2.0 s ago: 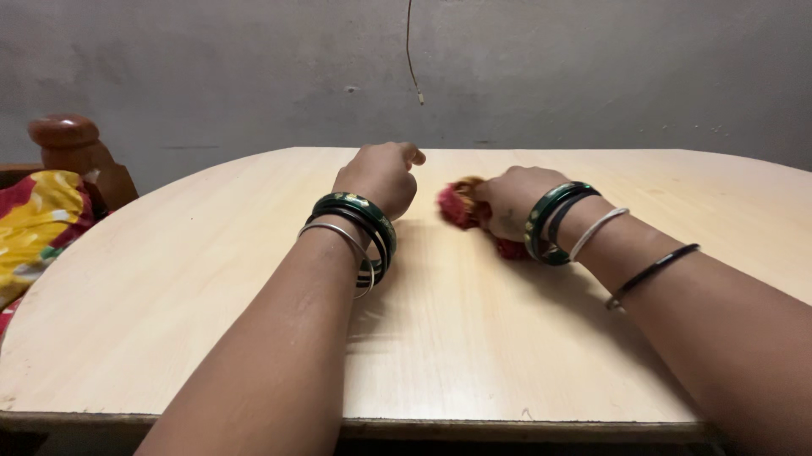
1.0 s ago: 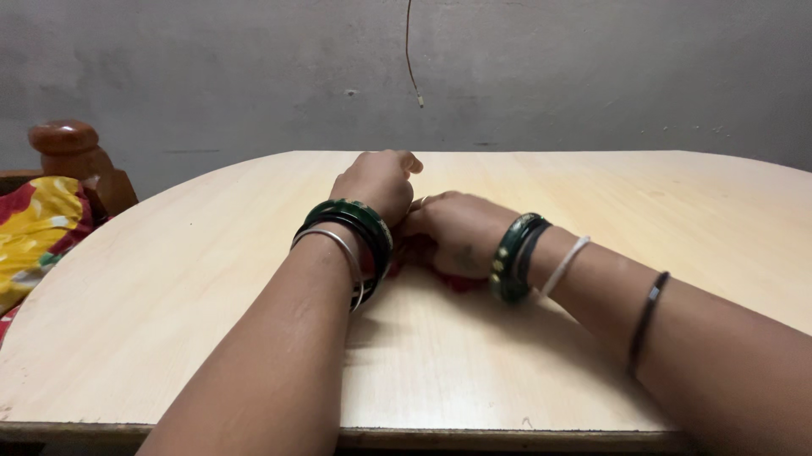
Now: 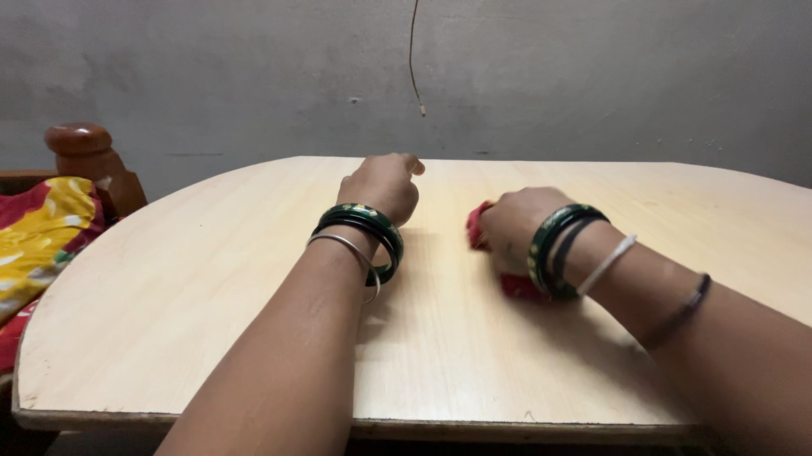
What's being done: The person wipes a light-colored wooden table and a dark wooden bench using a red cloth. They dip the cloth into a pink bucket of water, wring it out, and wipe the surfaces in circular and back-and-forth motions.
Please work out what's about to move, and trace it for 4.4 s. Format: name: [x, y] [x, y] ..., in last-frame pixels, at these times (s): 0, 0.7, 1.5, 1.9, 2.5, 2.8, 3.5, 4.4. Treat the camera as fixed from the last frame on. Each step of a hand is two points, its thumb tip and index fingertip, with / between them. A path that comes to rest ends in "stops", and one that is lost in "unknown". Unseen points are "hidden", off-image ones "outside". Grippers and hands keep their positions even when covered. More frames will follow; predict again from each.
red and yellow cloth: [488, 237] [469, 243] [431, 266] [490, 224] [489, 221] [429, 277] [243, 302] hidden
left hand: [391, 186]/[416, 167] [391, 186]/[414, 170] [399, 187]/[420, 171] [400, 184]/[425, 169] [406, 193]/[429, 179] [415, 185]/[437, 169] [211, 277]/[205, 234] outside/[11, 208]
right hand: [504, 255]/[511, 254] [484, 264]/[483, 264] [421, 272]/[395, 256] [512, 241]/[517, 239] [501, 236]/[506, 240] [423, 277]/[414, 269] [265, 336]/[265, 287] [72, 406]/[66, 374]

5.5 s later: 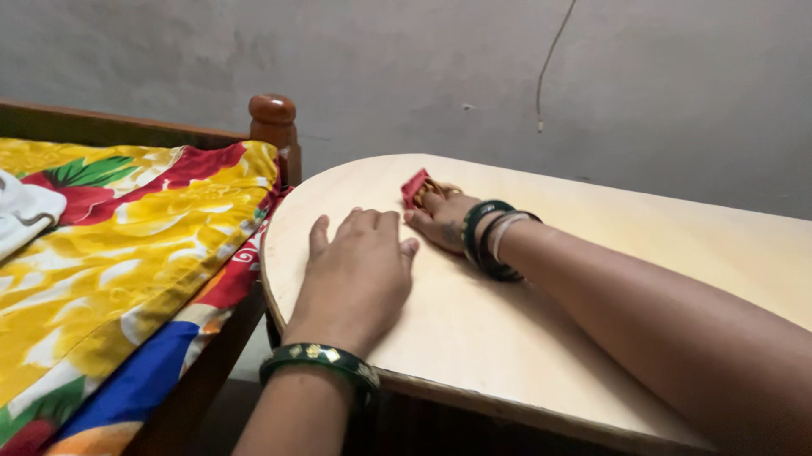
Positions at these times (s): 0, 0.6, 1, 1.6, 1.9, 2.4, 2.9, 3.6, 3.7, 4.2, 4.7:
red and yellow cloth: [424, 194] [503, 305] outside outside outside outside outside outside outside outside outside
left hand: [411, 243]/[392, 231] [456, 275]/[438, 240] [796, 386]/[724, 327] outside outside outside outside outside outside outside outside
right hand: [405, 212]/[421, 195] [492, 358]/[482, 328] outside/[805, 346] outside outside outside outside outside outside outside outside

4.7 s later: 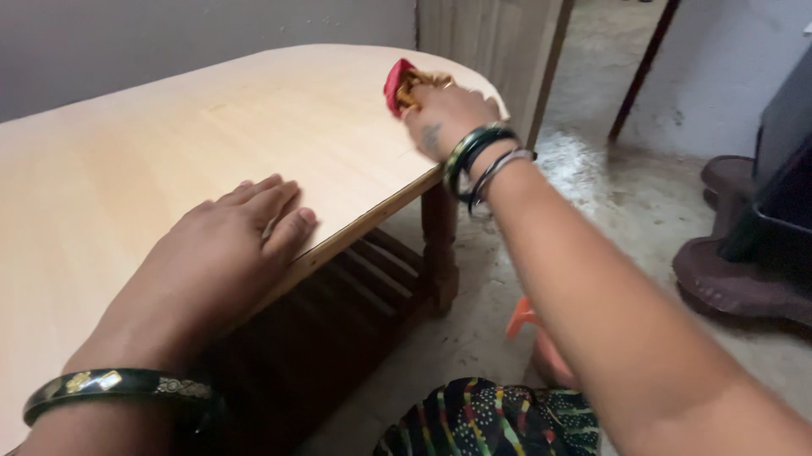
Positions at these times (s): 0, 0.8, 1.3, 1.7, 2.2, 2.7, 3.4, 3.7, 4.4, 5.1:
red and yellow cloth: [411, 89] [457, 68] [310, 115] [21, 190] [53, 124] outside outside outside outside [62, 154]
left hand: [302, 211]/[284, 191] [368, 164]/[323, 152] [273, 176]/[249, 158] outside outside outside outside outside outside outside
right hand: [414, 115]/[420, 116] [448, 84]/[453, 75] [295, 145]/[300, 129] [22, 233]/[25, 204] [52, 153]/[70, 134] outside/[3, 204] outside outside outside [90, 172]/[73, 180]

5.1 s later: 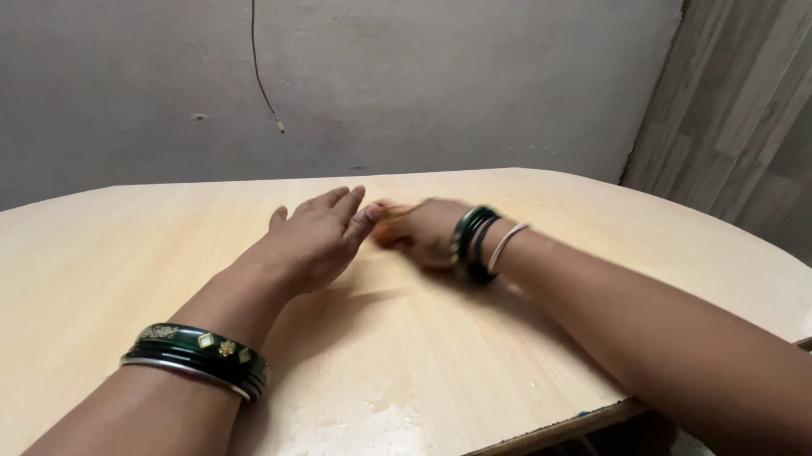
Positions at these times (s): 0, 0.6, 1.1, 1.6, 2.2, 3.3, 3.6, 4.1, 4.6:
red and yellow cloth: [395, 225] [496, 197] [371, 263] [465, 199] [428, 211] [591, 245] [637, 265] [761, 241] [485, 280]
left hand: [376, 208]/[357, 186] [371, 219]/[358, 201] [397, 209]/[386, 183] [344, 254]/[326, 229] [250, 260]/[238, 241] [479, 311]/[451, 271] [644, 358]/[583, 303] [702, 352]/[638, 300] [424, 353]/[396, 304]
right hand: [408, 244]/[390, 246] [520, 233]/[509, 220] [354, 266]/[337, 261] [480, 239]/[476, 221] [455, 247]/[451, 239] [603, 285]/[591, 277] [676, 299]/[642, 275] [761, 260]/[749, 255] [486, 331]/[478, 299]

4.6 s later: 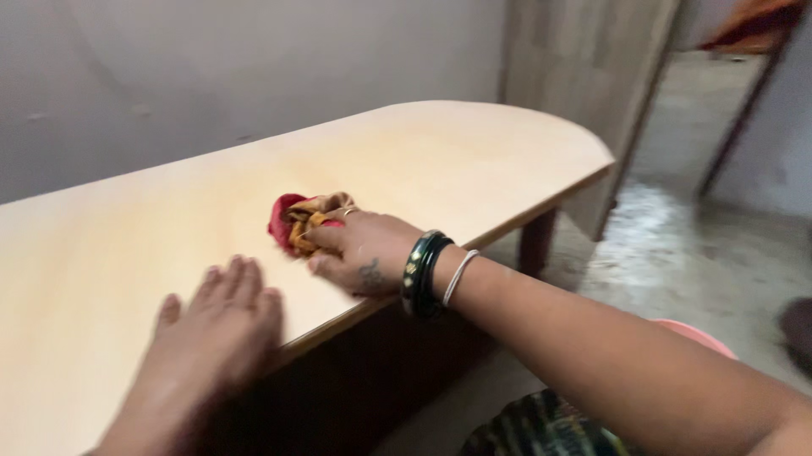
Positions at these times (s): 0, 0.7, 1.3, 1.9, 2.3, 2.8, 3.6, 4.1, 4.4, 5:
red and yellow cloth: [308, 225] outside outside [180, 189] [198, 188] [348, 154] [457, 129] [468, 144] [529, 133] [516, 179]
left hand: [266, 295]/[246, 263] outside outside [79, 234]/[47, 226] [247, 190]/[219, 181] [318, 205]/[286, 199] [416, 200]/[392, 188] [493, 225]/[478, 197] [491, 231]/[478, 199] [471, 242]/[445, 214]
right hand: [309, 265]/[314, 243] outside outside [162, 222]/[182, 198] [212, 219]/[193, 208] [338, 172]/[345, 165] [439, 144]/[447, 135] [458, 165]/[460, 157] [519, 155]/[513, 151] [507, 205]/[505, 195]

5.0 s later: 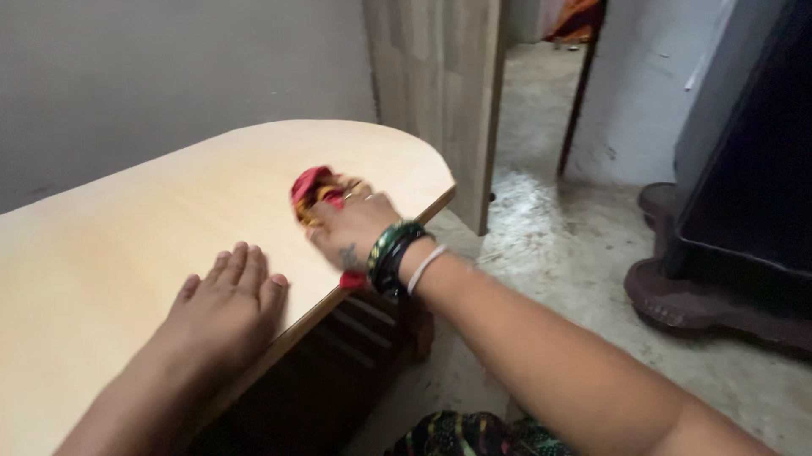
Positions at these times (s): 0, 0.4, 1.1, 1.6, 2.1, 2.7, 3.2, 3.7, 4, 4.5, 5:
red and yellow cloth: [326, 199] [65, 334] [31, 331] [28, 356] outside outside hidden outside hidden outside [72, 407]
left hand: [275, 280]/[254, 248] [47, 394]/[17, 362] outside outside outside outside unknown
right hand: [315, 230]/[323, 216] [68, 382]/[67, 344] [33, 367]/[50, 333] [42, 356]/[65, 344] outside outside outside outside unknown

